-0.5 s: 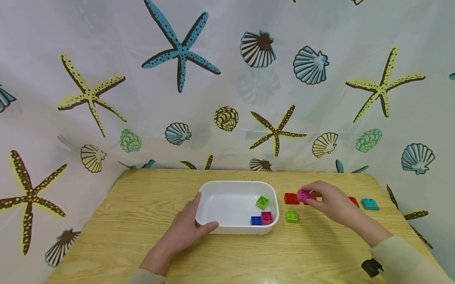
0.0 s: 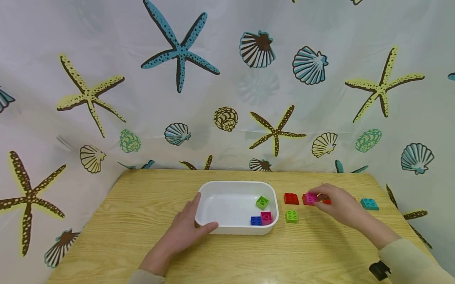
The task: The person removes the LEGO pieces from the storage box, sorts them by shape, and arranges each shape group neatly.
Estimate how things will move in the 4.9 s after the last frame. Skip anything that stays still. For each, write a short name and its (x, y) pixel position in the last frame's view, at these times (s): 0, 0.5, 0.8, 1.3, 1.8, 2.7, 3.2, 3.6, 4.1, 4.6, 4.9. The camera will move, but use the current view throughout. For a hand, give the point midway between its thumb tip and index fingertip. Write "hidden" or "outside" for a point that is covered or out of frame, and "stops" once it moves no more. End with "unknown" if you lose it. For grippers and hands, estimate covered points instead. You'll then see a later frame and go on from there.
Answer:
magenta square LEGO brick: (311, 198) (314, 204) (314, 207) (313, 213) (312, 215) stops
right hand: (291, 193) (292, 199) (293, 202) (291, 207) (291, 208) (291, 210) (291, 210) (291, 209) (287, 198) (266, 193) (257, 192)

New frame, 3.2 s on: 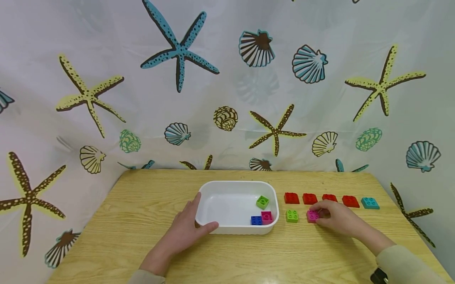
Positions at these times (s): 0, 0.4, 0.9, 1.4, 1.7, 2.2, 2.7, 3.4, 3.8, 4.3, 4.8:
right hand: (291, 210) (292, 208) (287, 197) (266, 192) (257, 192) (248, 192) (244, 193) stops

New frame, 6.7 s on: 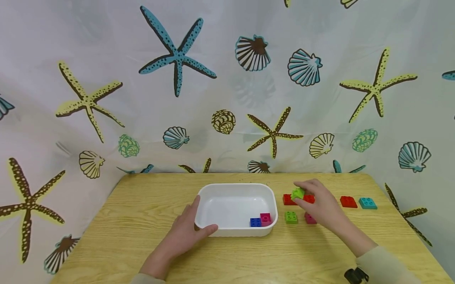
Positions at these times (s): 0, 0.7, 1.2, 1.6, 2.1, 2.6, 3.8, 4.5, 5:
lime green square LEGO brick: (298, 194) (323, 200) (334, 212) (333, 216) stops
right hand: (275, 186) (300, 194) (312, 205) (311, 208) (311, 211) (297, 196) (246, 210) (243, 211) (237, 202)

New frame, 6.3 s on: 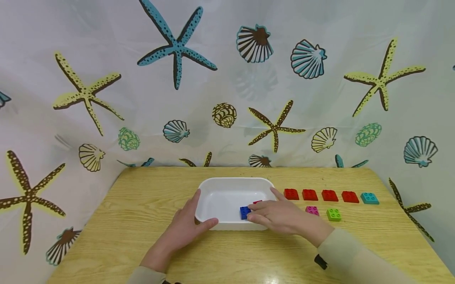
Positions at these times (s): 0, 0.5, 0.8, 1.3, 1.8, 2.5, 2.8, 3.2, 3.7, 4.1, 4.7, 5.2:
magenta square LEGO brick: (258, 205) (250, 197) (250, 201) (250, 198) (251, 197) (253, 192) (258, 190) (270, 190) (294, 190) (318, 192) (345, 197) (354, 207)
dark blue square LEGO brick: (245, 212) (237, 204) stops
right hand: (235, 209) (226, 200) (228, 197) (231, 192) (232, 192) (236, 189) (242, 187) (254, 185) (275, 184) (297, 186) (321, 192) (329, 199)

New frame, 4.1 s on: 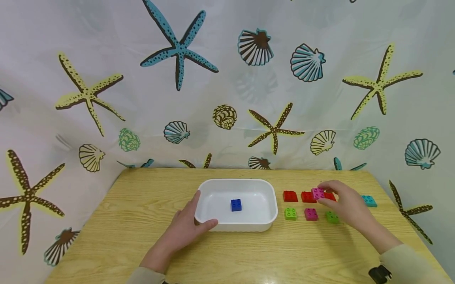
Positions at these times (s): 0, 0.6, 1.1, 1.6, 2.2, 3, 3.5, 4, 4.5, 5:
magenta square LEGO brick: (318, 193) (344, 199) (354, 208) (354, 215) stops
right hand: (297, 188) (320, 194) (328, 201) (329, 206) (328, 209) (327, 200) (300, 183) (266, 179) (242, 185) (229, 192)

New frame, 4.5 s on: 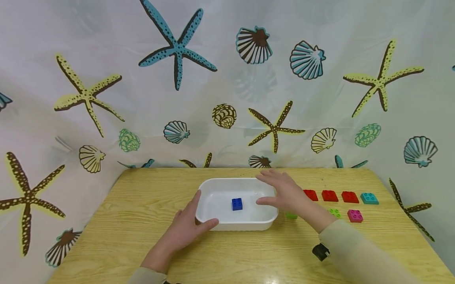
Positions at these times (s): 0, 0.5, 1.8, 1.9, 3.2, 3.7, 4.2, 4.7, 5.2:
dark blue square LEGO brick: (237, 204) (237, 204) (237, 205) (238, 205) (261, 196) (299, 195) (337, 197) (367, 199) (378, 210)
right hand: (242, 184) (229, 191) (223, 201) (223, 201) (245, 192) (279, 191) (312, 193) (340, 194) (352, 202)

